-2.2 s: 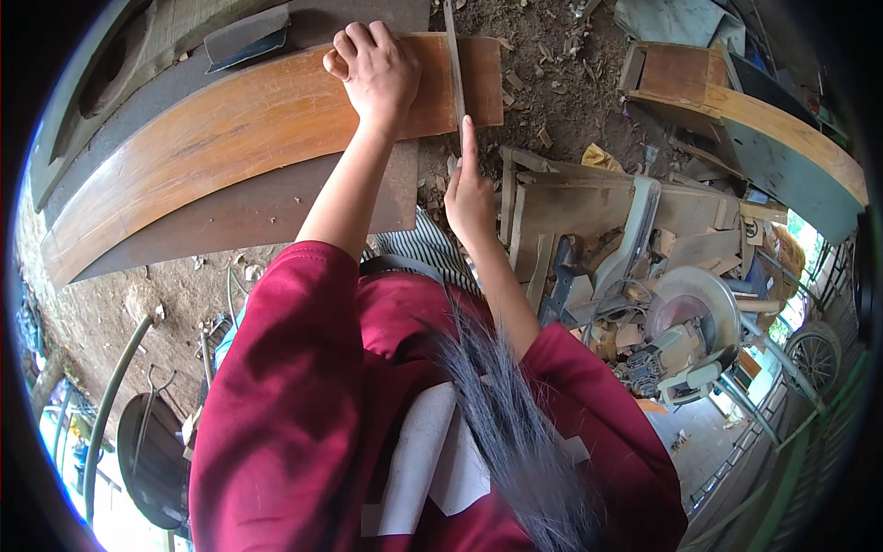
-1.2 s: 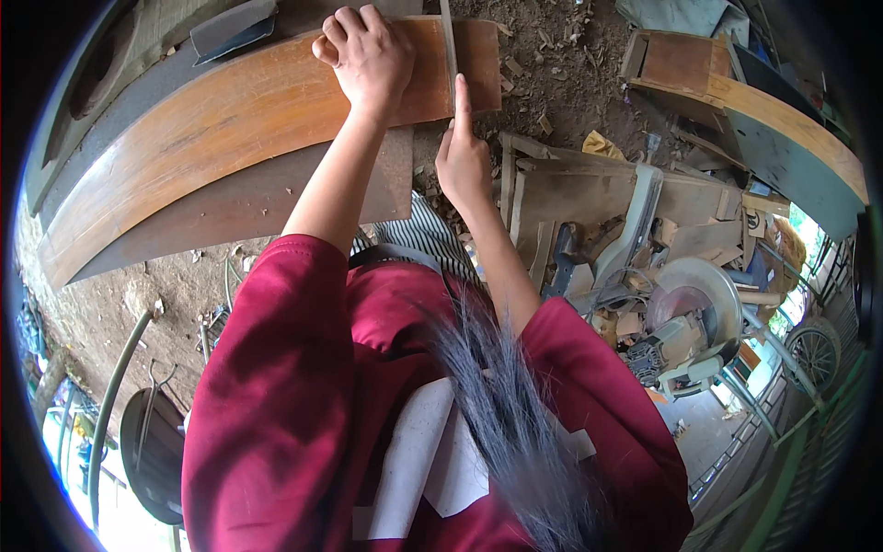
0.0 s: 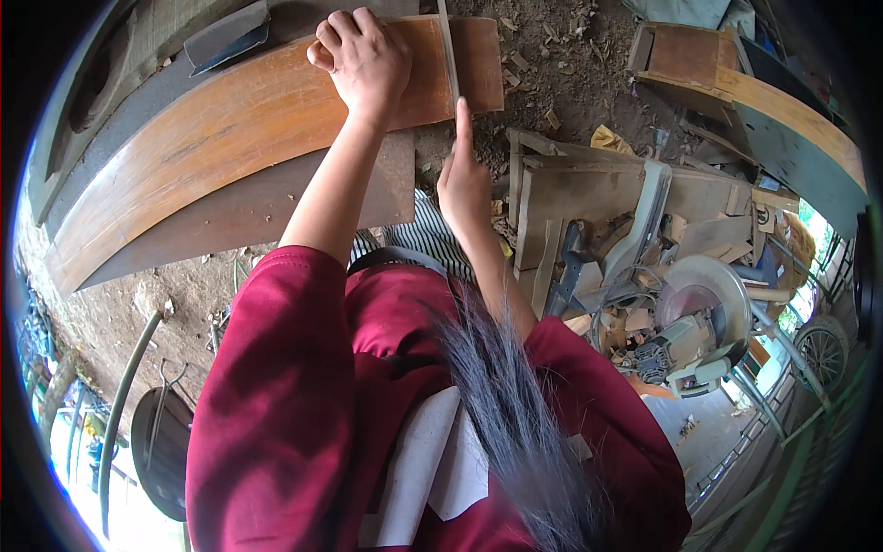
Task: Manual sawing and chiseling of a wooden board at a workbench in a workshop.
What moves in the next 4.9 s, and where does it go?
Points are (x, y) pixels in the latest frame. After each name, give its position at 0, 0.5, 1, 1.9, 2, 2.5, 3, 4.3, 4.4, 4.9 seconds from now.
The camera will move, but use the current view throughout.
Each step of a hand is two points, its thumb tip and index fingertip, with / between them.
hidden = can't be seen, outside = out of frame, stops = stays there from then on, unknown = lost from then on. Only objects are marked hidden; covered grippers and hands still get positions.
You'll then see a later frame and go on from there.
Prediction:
thin metal saw blade: (450, 58) (448, 59) (453, 71) (461, 90) (452, 74) (456, 61) (453, 45) (450, 21) (441, 22) (455, 5)
right hand: (451, 159)/(466, 109) (451, 160)/(467, 110) (454, 172)/(469, 125) (473, 195)/(489, 144) (462, 185)/(478, 132) (459, 167)/(476, 115) (453, 136)/(474, 83) (450, 93)/(472, 50) (448, 102)/(466, 57) (449, 74)/(473, 30)

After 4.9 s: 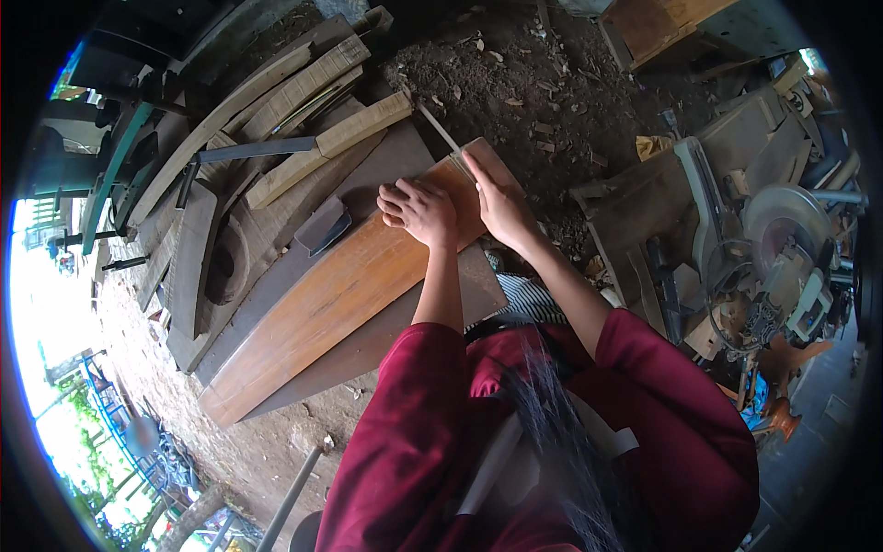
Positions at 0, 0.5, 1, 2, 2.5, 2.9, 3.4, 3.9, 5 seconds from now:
thin metal saw blade: (450, 142) (446, 150) (451, 159) (464, 168) (479, 186) (490, 204) (487, 200) (477, 190) (482, 192)
right hand: (479, 191)/(471, 153) (477, 192)/(469, 158) (485, 201)/(468, 164) (500, 222)/(504, 226) (510, 236)/(516, 241) (522, 259)/(528, 265) (523, 259)/(531, 267) (510, 249)/(517, 260) (516, 251)/(523, 264)

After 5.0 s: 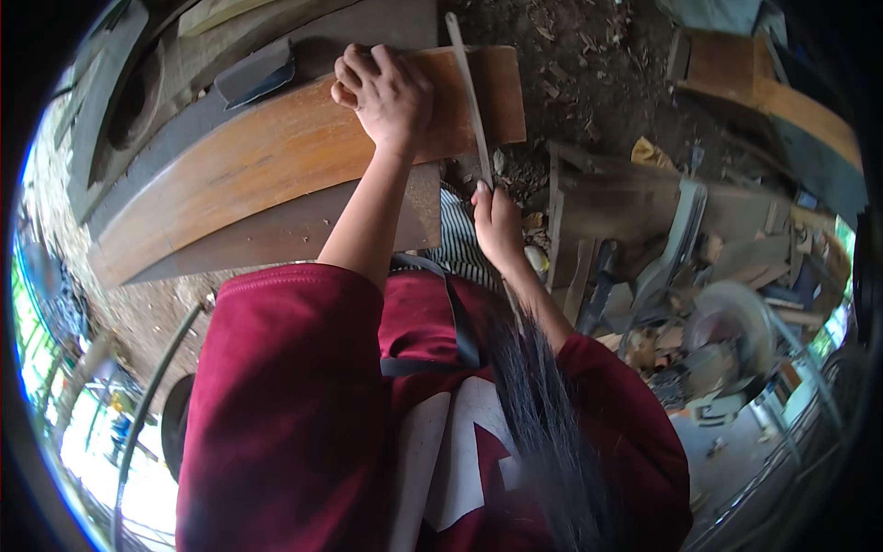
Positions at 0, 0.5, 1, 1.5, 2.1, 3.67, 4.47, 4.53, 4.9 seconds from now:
curved orange-brown wooden board: (276, 144) (276, 144) (276, 144) (276, 144) (276, 144) (279, 146) (311, 127) (309, 128) (239, 150)
thin metal saw blade: (472, 102) (478, 113) (477, 118) (515, 195) (205, 97) (176, 106) stops
wooden-handled chisel: hidden hidden hidden hidden outside outside (519, 368) (517, 346) (502, 198)
left hand: (404, 62)/(386, 59) (407, 65)/(391, 61) (405, 64)/(389, 60) (417, 60)/(395, 53) (226, 244)/(217, 242) (143, 236)/(150, 258) (129, 261)/(133, 260) (131, 267)/(135, 266) (128, 290)/(128, 287)
right hand: (480, 188)/(480, 204) (480, 197)/(481, 213) (480, 198)/(483, 217) (529, 279)/(531, 288) (285, 82)/(294, 63) outside (660, 310)/(683, 305) (634, 267)/(644, 265) (494, 197)/(514, 176)

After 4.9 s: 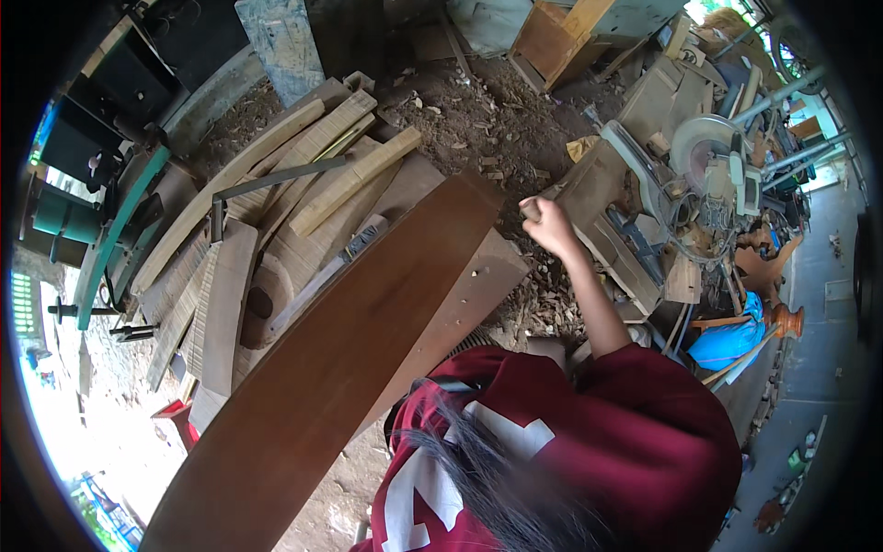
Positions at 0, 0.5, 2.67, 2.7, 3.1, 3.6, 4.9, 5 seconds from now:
curved orange-brown wooden board: (331, 366) (331, 376) (390, 338) (391, 339) (385, 349) (361, 355) (367, 338) (367, 338)
wooden-handled chisel: (530, 210) (526, 285) (559, 212) (560, 214) (540, 235) (490, 219) (462, 169) (461, 169)
left hand: (290, 508)/(286, 511) (279, 529)/(270, 532) (274, 511)/(280, 506) (272, 508)/(279, 503) (261, 497)/(266, 499) (281, 450)/(273, 465) (304, 393)/(295, 411) (304, 392)/(296, 410)
right hand: (527, 220)/(526, 204) (493, 227)/(497, 243) (575, 194)/(576, 186) (579, 196)/(580, 189) (568, 211)/(568, 208) (509, 206)/(516, 190) (497, 117)/(481, 138) (495, 117)/(479, 137)

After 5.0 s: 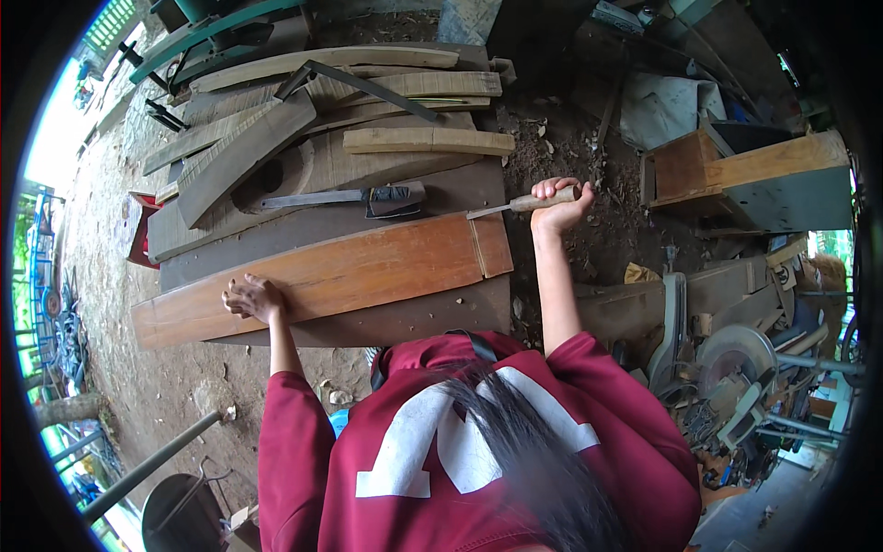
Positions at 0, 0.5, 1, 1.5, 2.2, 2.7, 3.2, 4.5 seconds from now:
wooden-handled chisel: (524, 203) (525, 203) (521, 205) (519, 205) (510, 202) (505, 205) (497, 198) (511, 197)
short pale wooden stick: (429, 141) (429, 141) (429, 141) (429, 141) (429, 141) (429, 141) (429, 141) (454, 148)
left hand: (248, 275)/(230, 284) (246, 276)/(230, 286) (246, 277)/(229, 286) (245, 277)/(230, 286) (246, 277)/(231, 286) (247, 276)/(232, 285) (299, 213)/(274, 200) (412, 186)/(439, 203)
right hand: (590, 184)/(562, 190) (592, 184)/(563, 188) (588, 185)/(555, 190) (588, 184)/(552, 189) (576, 181)/(533, 185) (560, 185)/(523, 189) (526, 171)/(503, 183) (492, 181)/(497, 188)

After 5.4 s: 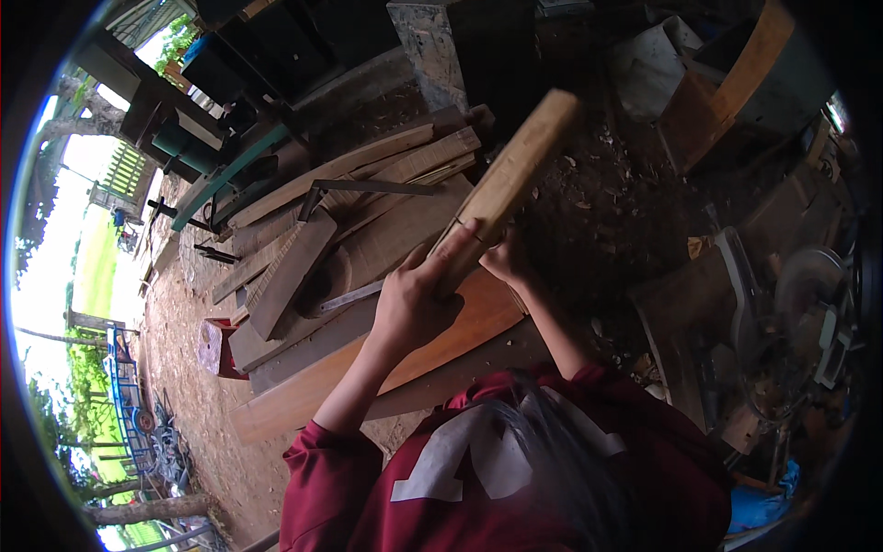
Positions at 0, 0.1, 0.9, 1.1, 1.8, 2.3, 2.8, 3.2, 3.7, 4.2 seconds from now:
wooden-handled chisel: hidden hidden hidden hidden hidden hidden hidden (532, 231) (526, 253) (525, 255)
short pale wooden stick: (497, 193) (497, 219) (482, 250) (495, 220) (489, 242) (481, 225) (475, 226) (453, 267) (437, 338) (437, 341)
left hand: (443, 295)/(458, 221) (442, 302)/(468, 230) (462, 295)/(490, 226) (475, 294)/(500, 208) (473, 298)/(505, 217) (470, 280)/(499, 190) (472, 291)/(475, 191) (451, 345)/(448, 262) (442, 402)/(430, 348) (444, 404)/(427, 354)
right hand: (466, 234)/(481, 238) (467, 234)/(481, 239) (475, 229)/(486, 224) (466, 221)/(479, 216) (482, 232)/(489, 220) (476, 238)/(485, 226) (483, 231)/(489, 224) (507, 227)/(513, 228) (531, 224)/(540, 231) (531, 225)/(541, 231)

